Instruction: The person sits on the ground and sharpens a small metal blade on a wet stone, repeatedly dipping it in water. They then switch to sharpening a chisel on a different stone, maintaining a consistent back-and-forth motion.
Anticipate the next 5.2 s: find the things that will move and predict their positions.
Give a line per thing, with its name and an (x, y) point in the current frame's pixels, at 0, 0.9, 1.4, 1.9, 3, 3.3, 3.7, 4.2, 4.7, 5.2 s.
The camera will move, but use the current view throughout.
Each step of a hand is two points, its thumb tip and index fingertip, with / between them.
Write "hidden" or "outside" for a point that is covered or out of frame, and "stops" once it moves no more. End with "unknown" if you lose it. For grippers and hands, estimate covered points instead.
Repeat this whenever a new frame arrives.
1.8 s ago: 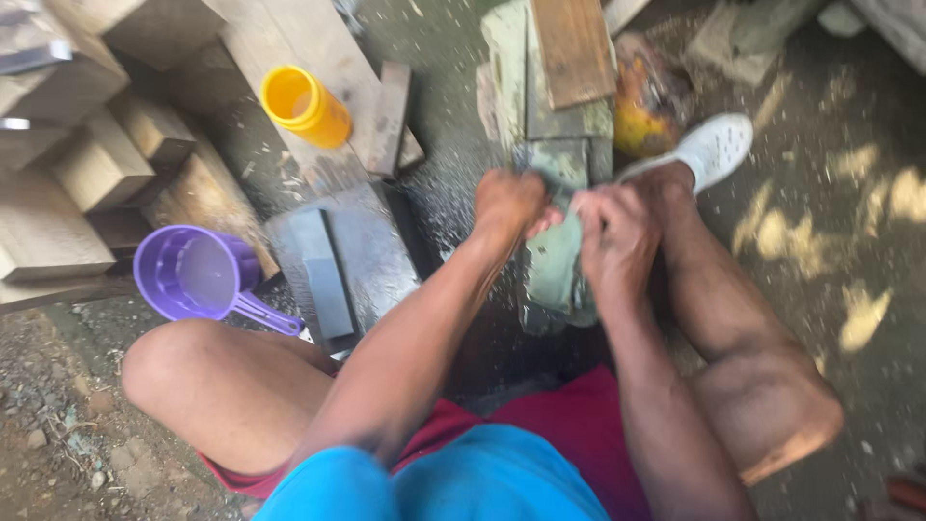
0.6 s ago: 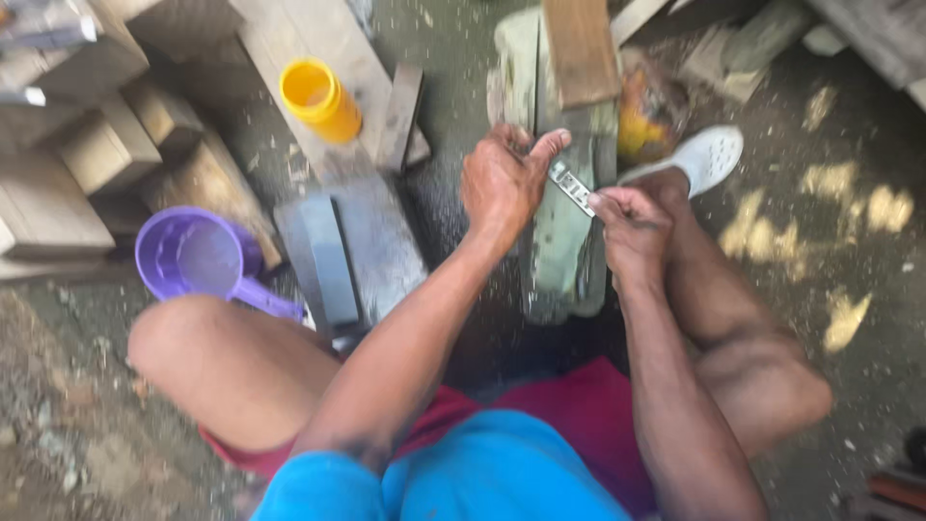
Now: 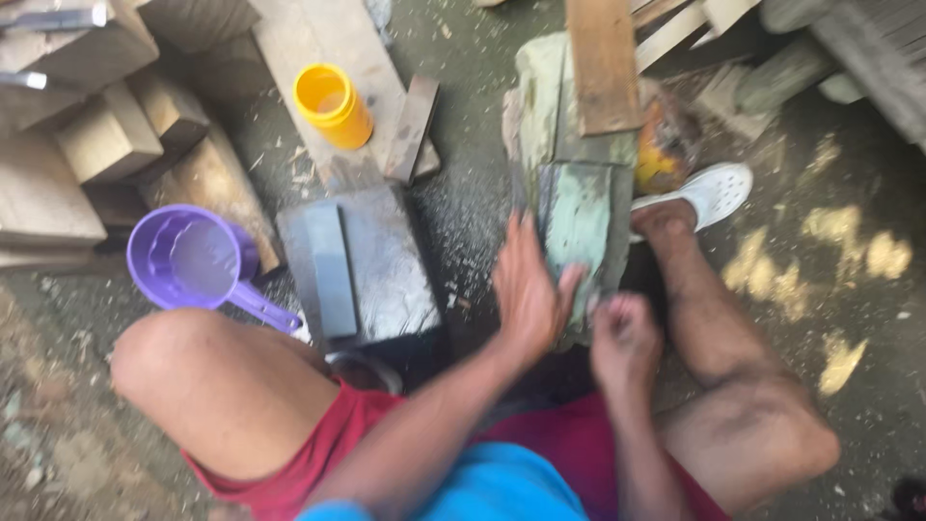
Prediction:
small slotted metal blade: (586, 297) (576, 289) (578, 252) (590, 215) (587, 325) (164, 195) (196, 260) (128, 274) (36, 293) outside
left hand: (580, 263)/(521, 205) (571, 251)/(506, 189) (580, 224)/(513, 166) (589, 203)/(521, 147) (519, 349)/(511, 259) (173, 236)/(203, 191) (187, 233)/(203, 238) (209, 233)/(215, 233) outside outside
right hand: (598, 298)/(606, 301) (587, 285)/(599, 294) (594, 255)/(606, 264) (601, 251)/(613, 261) (603, 337)/(586, 342) (349, 265)/(333, 290) (401, 277)/(391, 291) (290, 272)/(294, 255) (307, 224)/(313, 217) (187, 262)/(198, 269)

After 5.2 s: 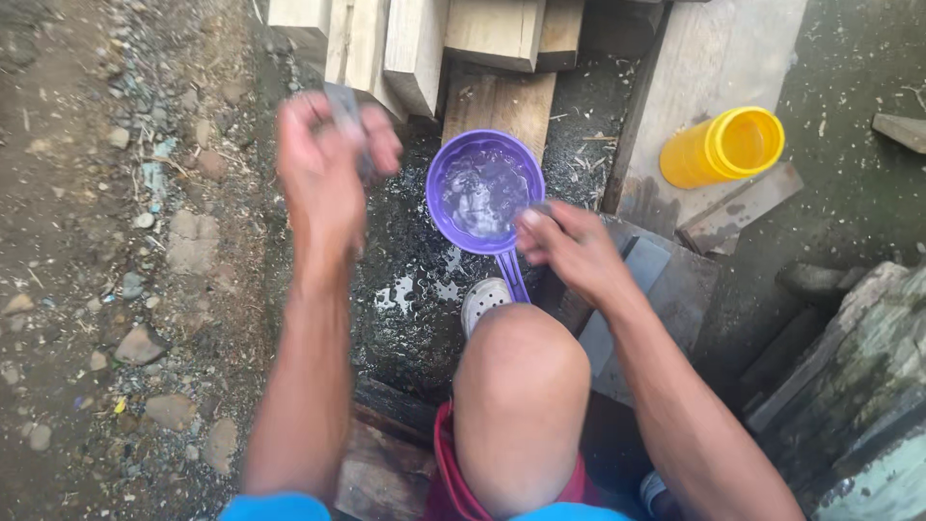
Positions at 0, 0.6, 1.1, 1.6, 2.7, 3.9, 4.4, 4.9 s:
small slotted metal blade: (347, 127) (466, 124) (543, 121) (779, 335) (432, 55) (374, 51) (373, 56) (368, 60)
small slotted metal blade: (342, 107) (458, 128) (584, 150) (890, 375) (461, 32) (369, 27) (356, 24) (356, 24)
left hand: (364, 129)/(343, 110) (470, 189)/(482, 194) (558, 130)/(541, 124) (798, 322)/(821, 306) (446, 10)/(444, 14) (339, 16)/(334, 17) (336, 43)/(318, 36) (381, 8)/outside
right hand: (536, 223)/(529, 229) (464, 173)/(472, 201) (589, 164)/(584, 144) (891, 372)/(902, 340) (840, 403)/(850, 372) unknown

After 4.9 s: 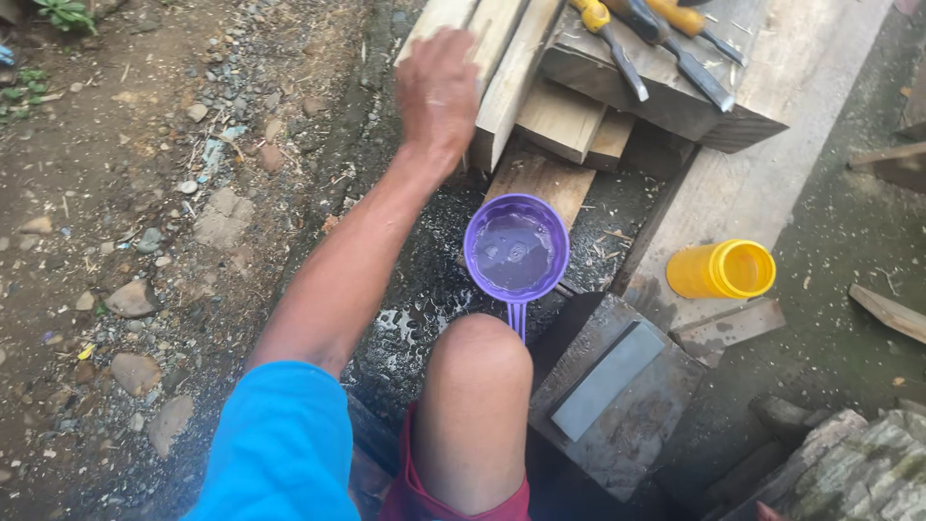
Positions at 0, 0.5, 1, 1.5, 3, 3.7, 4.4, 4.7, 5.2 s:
yellow-handled chisel: (608, 36) (608, 36) (731, 28) outside (689, 451) (687, 460) (641, 505) (639, 505) (658, 418)
left hand: (481, 71)/(479, 49) (637, 80)/(647, 68) (773, 59)/(790, 47) outside (628, 471)/(620, 395) (625, 476)/(607, 389) (622, 467)/(605, 380) (621, 472)/(609, 388) (611, 467)/(598, 383)

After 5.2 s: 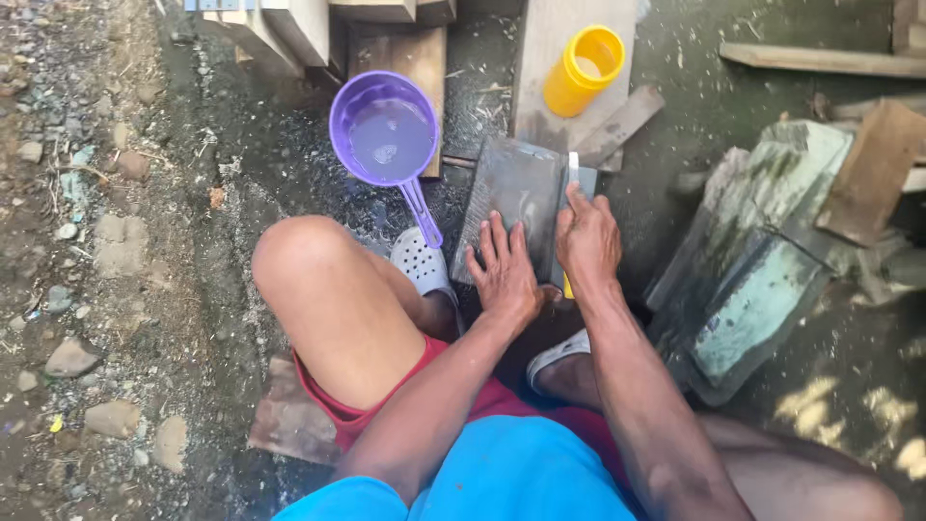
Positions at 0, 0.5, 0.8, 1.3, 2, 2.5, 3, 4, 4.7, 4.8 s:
yellow-handled chisel: (572, 224) (586, 280) (581, 308) (595, 230) (613, 205) (645, 357) (643, 367) (621, 338) (591, 242) (578, 294)
left hand: (556, 290)/(519, 223) (558, 288)/(529, 222) (555, 296)/(520, 227) (562, 296)/(528, 225) (564, 293)/(527, 228) (673, 291)/(679, 269) (684, 266)/(690, 286) (629, 273)/(634, 237) (564, 269)/(521, 213) (565, 266)/(521, 211)
right hand: (568, 233)/(573, 207) (581, 247)/(584, 228) (581, 261)/(585, 248) (596, 233)/(597, 220) (617, 203)/(619, 182) (674, 340)/(644, 320) (668, 358)/(641, 342) (635, 322)/(628, 281) (587, 231)/(593, 208) (585, 251)/(589, 234)

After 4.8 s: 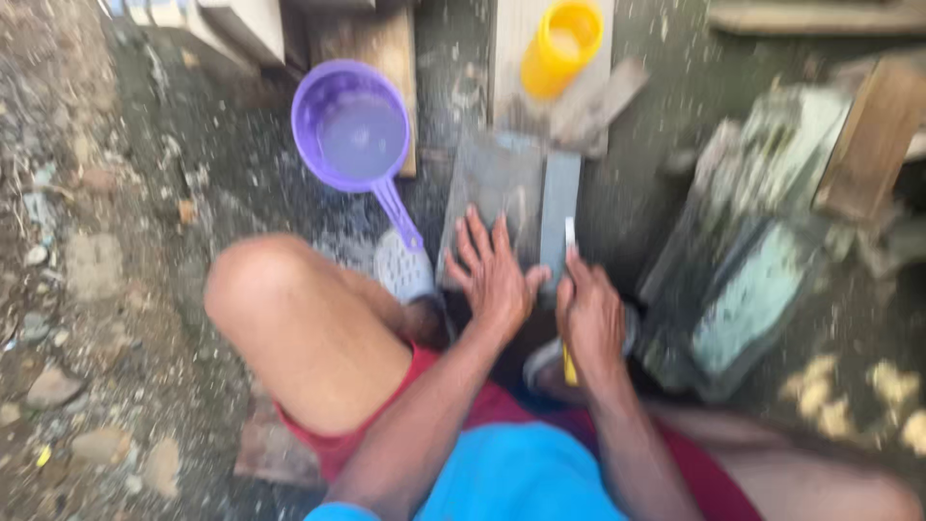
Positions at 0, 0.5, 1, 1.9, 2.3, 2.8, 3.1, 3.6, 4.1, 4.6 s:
yellow-handled chisel: (570, 301) (578, 218) (566, 309) (567, 301) (664, 251) (757, 365) (751, 385) (589, 263) (575, 309) (576, 252)
rectangular blue-grey sharpening stone: (558, 220) (558, 220) (558, 220) (558, 220) (577, 222) (556, 220) (535, 230) (559, 218) (558, 235) (558, 235)
left hand: (554, 272)/(504, 217) (549, 275)/(502, 221) (550, 284)/(503, 228) (549, 285)/(507, 227) (597, 294)/(553, 219) (557, 279)/(525, 222) (556, 291)/(510, 236) (565, 283)/(534, 219) (552, 286)/(497, 222) (550, 289)/(493, 226)
right hand: (574, 255)/(577, 236) (579, 217)/(580, 204) (563, 238)/(564, 230) (571, 241)/(570, 226) (669, 217)/(659, 186) (795, 345)/(767, 331) (791, 354)/(767, 313) (586, 235)/(591, 206) (573, 252)/(574, 229) (575, 228)/(576, 218)

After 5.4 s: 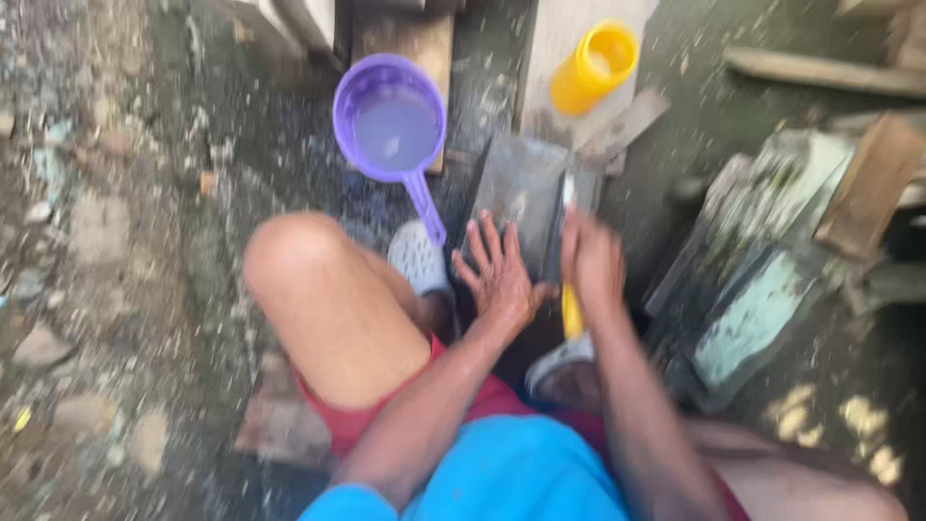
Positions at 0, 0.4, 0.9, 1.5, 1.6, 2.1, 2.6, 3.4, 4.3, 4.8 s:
yellow-handled chisel: (570, 258) (569, 292) (591, 240) (593, 294) (597, 231) (625, 265) (631, 269) (633, 242) (633, 214) (593, 279)
left hand: (554, 292)/(509, 223) (550, 300)/(504, 233) (562, 290)/(513, 221) (561, 299)/(515, 227) (560, 296)/(513, 227) (585, 262)/(564, 212) (616, 259)/(601, 209) (620, 248)/(604, 194) (594, 163)/(576, 118) (404, 116)/(405, 124)
right hand: (570, 230)/(568, 223) (566, 254)/(568, 237) (593, 214)/(596, 201) (588, 246)/(590, 233) (598, 202)/(607, 186) (605, 245)/(606, 219) (609, 235)/(610, 226) (603, 223)/(606, 214) (635, 178)/(633, 163) (601, 244)/(578, 234)

